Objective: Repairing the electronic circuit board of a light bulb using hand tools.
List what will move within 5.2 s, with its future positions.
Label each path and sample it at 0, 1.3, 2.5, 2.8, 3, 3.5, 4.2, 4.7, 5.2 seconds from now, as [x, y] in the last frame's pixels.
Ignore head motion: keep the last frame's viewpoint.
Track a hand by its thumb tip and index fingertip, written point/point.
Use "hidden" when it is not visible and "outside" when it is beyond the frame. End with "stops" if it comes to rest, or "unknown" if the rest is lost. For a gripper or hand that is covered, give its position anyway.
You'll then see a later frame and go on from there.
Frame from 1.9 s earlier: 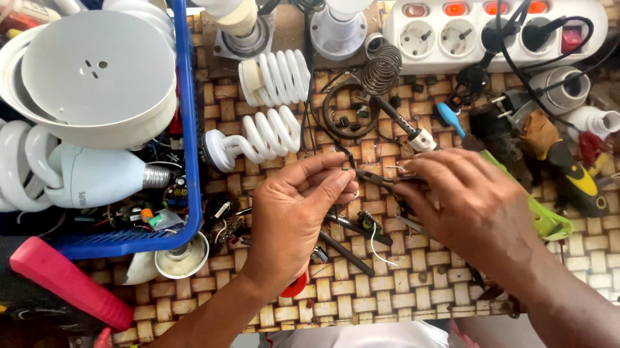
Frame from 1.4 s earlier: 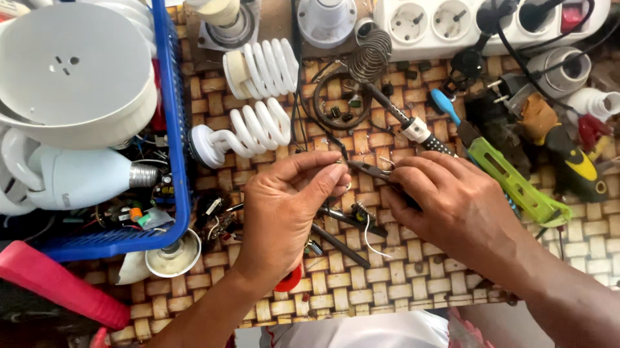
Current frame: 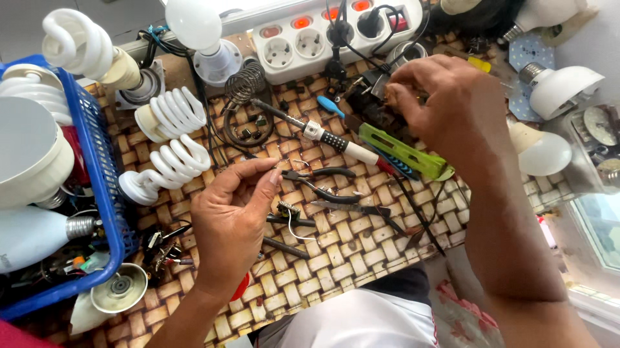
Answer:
green utility knife: [400, 153] [380, 141] hidden hidden hidden hidden hidden hidden hidden
small component with wire leads: [281, 166] [300, 160] [276, 157] [282, 162] [292, 163] [291, 164] [289, 162] [287, 162] [284, 160]
left hand: [278, 176]/[274, 164] [297, 167]/[296, 150] [271, 162]/[270, 147] [277, 166]/[277, 153] [282, 170]/[282, 160] [284, 167]/[281, 156] [285, 164]/[285, 152] [285, 164]/[286, 151] [280, 164]/[282, 152]
right hand: [388, 85]/[393, 80] [374, 152]/[377, 135] [296, 162]/[279, 148] [298, 159]/[281, 153] [300, 141]/[289, 127] [294, 150]/[283, 142] [302, 163]/[285, 154] [300, 160]/[287, 151] [294, 161]/[284, 150]

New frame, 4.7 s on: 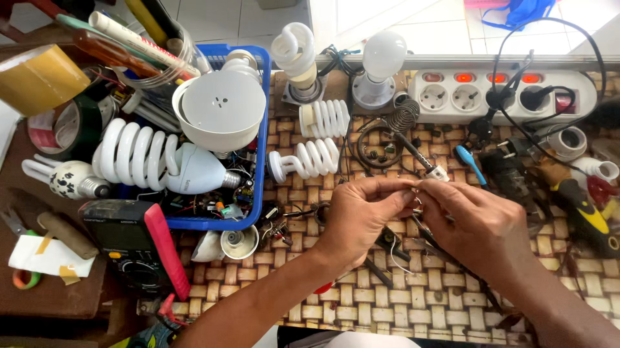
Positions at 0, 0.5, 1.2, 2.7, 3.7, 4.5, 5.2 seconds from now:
small component with wire leads: [415, 192] [412, 190] [414, 193] [420, 197] [430, 194] [427, 189] [424, 188]
right hand: [428, 196]/[422, 184] [422, 194]/[420, 182] [422, 192]/[419, 183] [441, 183]/[434, 173] [434, 195]/[432, 189] [441, 194]/[437, 185] [437, 190]/[435, 181]

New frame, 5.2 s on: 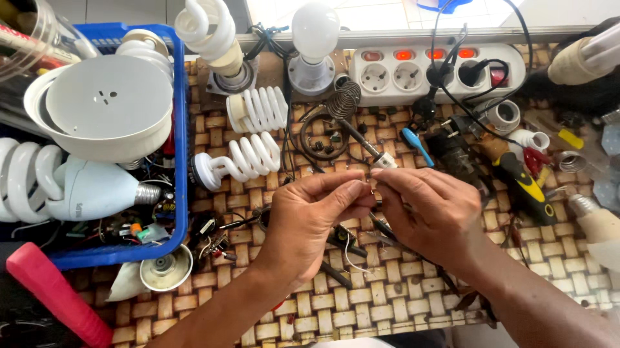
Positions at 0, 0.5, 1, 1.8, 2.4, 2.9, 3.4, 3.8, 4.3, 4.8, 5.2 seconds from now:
green utility knife: hidden hidden hidden [398, 147] [494, 212] stops
round bulb circuit board: hidden hidden hidden [325, 213] hidden hidden [329, 207] [349, 202] [373, 177] [379, 177] [377, 182]
small component with wire leads: [369, 183] [369, 184] [369, 185] [351, 165] [361, 193] [364, 198] [374, 191] [373, 185] hidden hidden hidden
left hand: [359, 187]/[364, 174] [361, 185]/[367, 175] [362, 188]/[369, 175] [345, 169]/[347, 158] [362, 195]/[354, 192] [362, 202]/[359, 198] [335, 218]/[330, 203] [343, 201]/[348, 189] [377, 204]/[376, 205] [349, 178]/[369, 165] [356, 182]/[368, 168]
right hand: [382, 184]/[378, 175] [381, 189]/[375, 180] [386, 188]/[371, 175] [403, 157]/[406, 145] [372, 207]/[364, 200] [368, 203]/[369, 196] [379, 193]/[383, 189] [378, 191]/[380, 190] [387, 184]/[381, 177] [400, 178]/[400, 171] [392, 189]/[394, 186]

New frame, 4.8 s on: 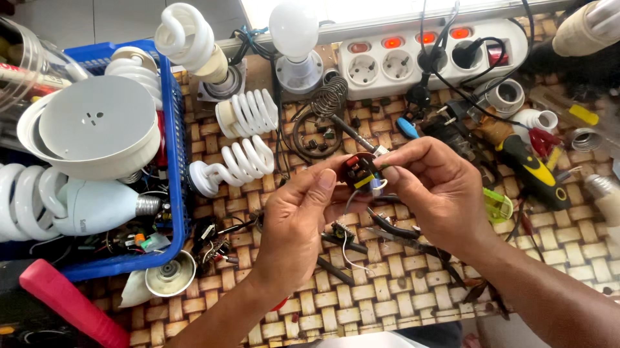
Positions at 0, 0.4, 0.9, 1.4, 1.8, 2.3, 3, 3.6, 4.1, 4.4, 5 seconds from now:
round bulb circuit board: [361, 174] [359, 180] [359, 184] [373, 190] [379, 198] [384, 205] [378, 204] [350, 179] [352, 182] stops
left hand: [331, 177]/[354, 162] [337, 181]/[350, 166] [336, 180]/[348, 172] [354, 207]/[363, 191] [370, 227]/[369, 202] [383, 240]/[379, 212] [382, 238]/[366, 214] [326, 173]/[338, 174] [329, 177]/[333, 182] [330, 177]/[331, 184] [331, 180]/[330, 187]
right hand: [388, 172]/[389, 165] [380, 184]/[382, 180] [377, 193]/[383, 184] [386, 193]/[396, 187] [392, 200]/[401, 187] [394, 198]/[406, 192] [398, 187]/[386, 186] [395, 175]/[386, 178] [386, 192]/[385, 189] [382, 198]/[388, 192] [379, 199]/[377, 194]

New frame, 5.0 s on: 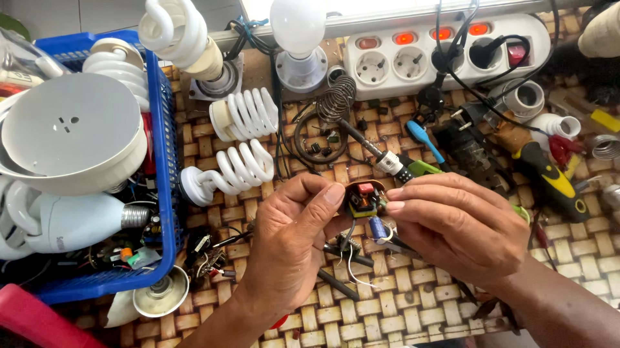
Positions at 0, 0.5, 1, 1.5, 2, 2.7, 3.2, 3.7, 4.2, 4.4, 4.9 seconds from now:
round bulb circuit board: [364, 199] [364, 198] [364, 199] [367, 198] [372, 200] [374, 204] [378, 208] [379, 213] [372, 208] stops
left hand: [337, 192]/[336, 199] [336, 190]/[337, 197] [339, 191]/[340, 198] [342, 195]/[345, 200] [349, 201]/[356, 191] [348, 204]/[357, 195] [352, 208]/[363, 199] [355, 213]/[359, 205] [345, 205]/[357, 193] [348, 205]/[363, 194] [348, 200]/[364, 195]
right hand: [391, 215]/[389, 210] [390, 213]/[388, 206] [390, 212]/[388, 205] [386, 211]/[387, 206] [392, 210]/[398, 206] [401, 225]/[395, 204] [402, 227]/[405, 212] [403, 234]/[403, 215] [400, 241]/[396, 215] [398, 229]/[394, 213] [393, 220]/[392, 210]

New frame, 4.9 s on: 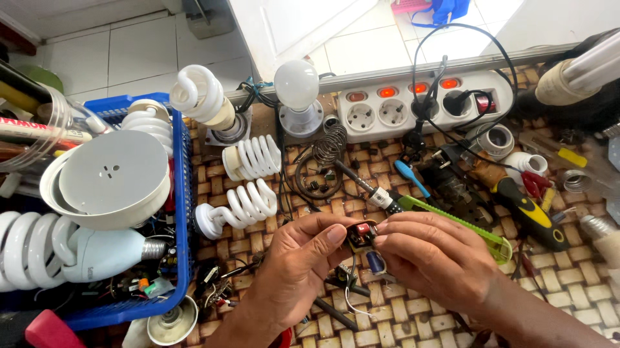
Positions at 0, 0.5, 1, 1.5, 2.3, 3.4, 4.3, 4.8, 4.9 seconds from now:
round bulb circuit board: [361, 235] [358, 232] [361, 233] [354, 225] [362, 238] stops
left hand: [341, 232]/[355, 226] [342, 228]/[353, 219] [368, 265]/[350, 211] [361, 249]/[354, 200] [369, 265]/[361, 212] stops
right hand: [381, 249]/[379, 240] [389, 250]/[394, 247] [389, 226]/[381, 220] [381, 233]/[377, 228] [395, 236]/[385, 232] [387, 236]/[384, 233] [386, 245]/[385, 239] stops

